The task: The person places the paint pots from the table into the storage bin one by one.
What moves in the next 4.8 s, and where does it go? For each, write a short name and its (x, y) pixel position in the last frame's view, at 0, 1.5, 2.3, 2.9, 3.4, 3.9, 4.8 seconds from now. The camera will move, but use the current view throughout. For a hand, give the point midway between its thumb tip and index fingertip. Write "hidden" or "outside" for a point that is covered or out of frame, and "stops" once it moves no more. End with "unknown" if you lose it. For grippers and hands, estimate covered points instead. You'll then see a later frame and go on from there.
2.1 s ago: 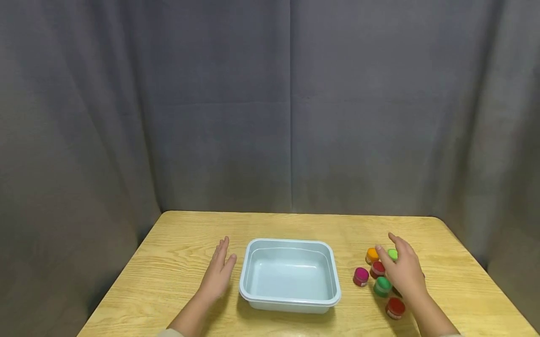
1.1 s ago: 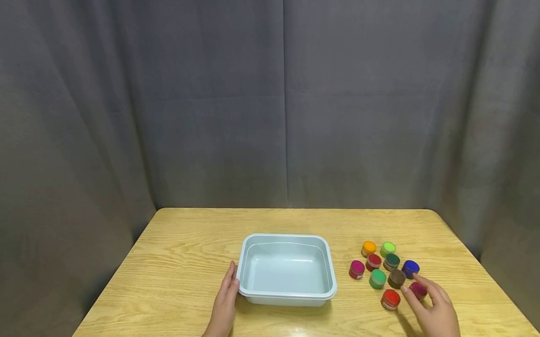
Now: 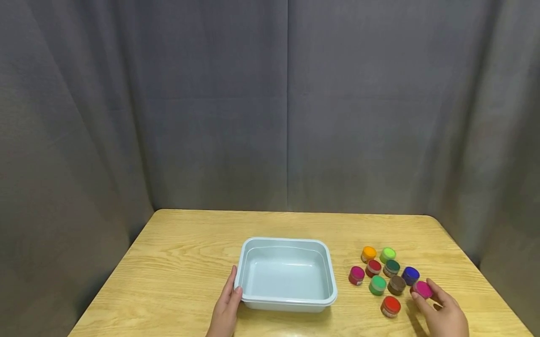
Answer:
magenta paint pot: (422, 291) (287, 246) (262, 257) (260, 264) stops
right hand: (412, 277) (285, 242) (260, 253) (258, 260) (260, 258) (272, 250) (309, 237)

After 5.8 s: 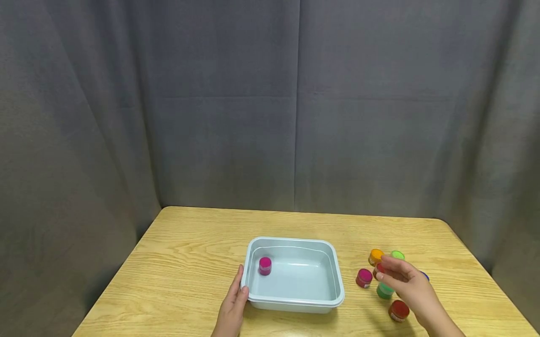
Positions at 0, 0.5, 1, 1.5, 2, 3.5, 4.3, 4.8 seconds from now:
bright red paint pot: (399, 311) (399, 311) (399, 311) (399, 310) (399, 310) (351, 263) (306, 250) (290, 251)
right hand: (373, 259) (386, 277) (388, 290) (387, 294) (386, 295) (343, 252) (302, 243) (287, 246)

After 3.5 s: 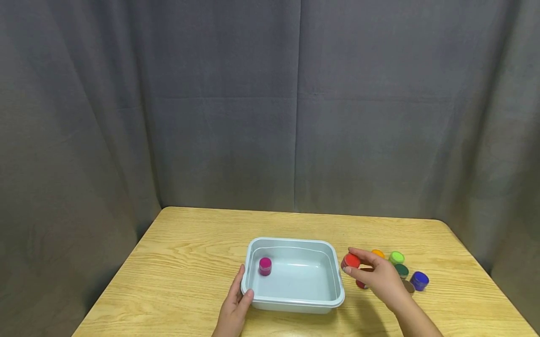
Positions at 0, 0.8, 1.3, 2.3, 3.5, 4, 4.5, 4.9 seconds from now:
bright red paint pot: (351, 263) (307, 251) (290, 251) (278, 265) stops
right hand: (343, 253) (302, 244) (287, 246) (275, 260) (286, 249) (305, 245) (333, 240) (357, 241)

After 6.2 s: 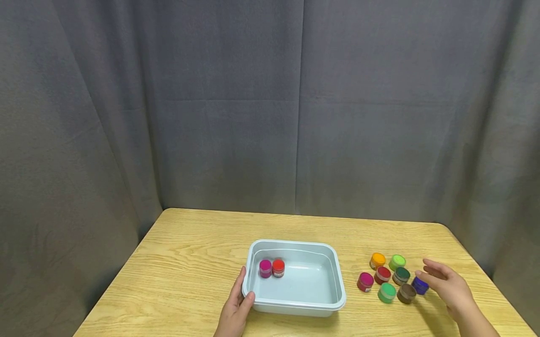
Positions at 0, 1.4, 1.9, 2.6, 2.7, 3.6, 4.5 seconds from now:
blue paint pot: (420, 286) (422, 283) (422, 266) (368, 250) (360, 250) (315, 249) (293, 259)
right hand: (411, 258) (411, 271) (413, 254) (359, 241) (352, 241) (311, 241) (289, 254)

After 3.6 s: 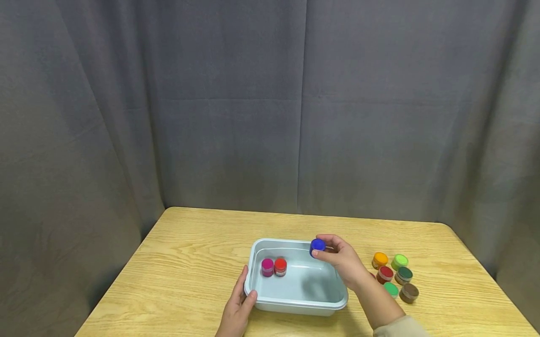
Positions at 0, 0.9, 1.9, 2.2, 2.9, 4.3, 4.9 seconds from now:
blue paint pot: (317, 248) (295, 258) (293, 267) stops
right hand: (313, 240) (291, 253) (290, 260) (291, 260) (299, 251) (367, 252) (396, 264)

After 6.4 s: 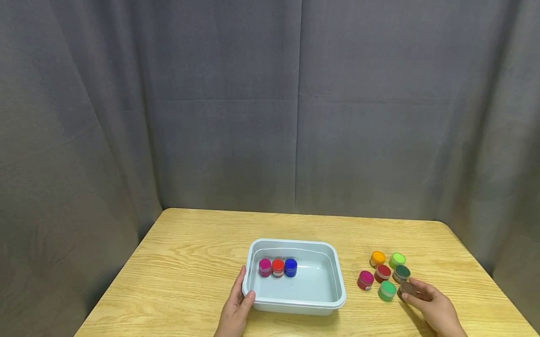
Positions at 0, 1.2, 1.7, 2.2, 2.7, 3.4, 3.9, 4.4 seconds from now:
brown paint pot: (407, 290) (378, 262) (346, 255) (318, 253) (305, 256) (304, 264) stops
right hand: (397, 278) (371, 253) (340, 247) (314, 246) (302, 250) (300, 257) stops

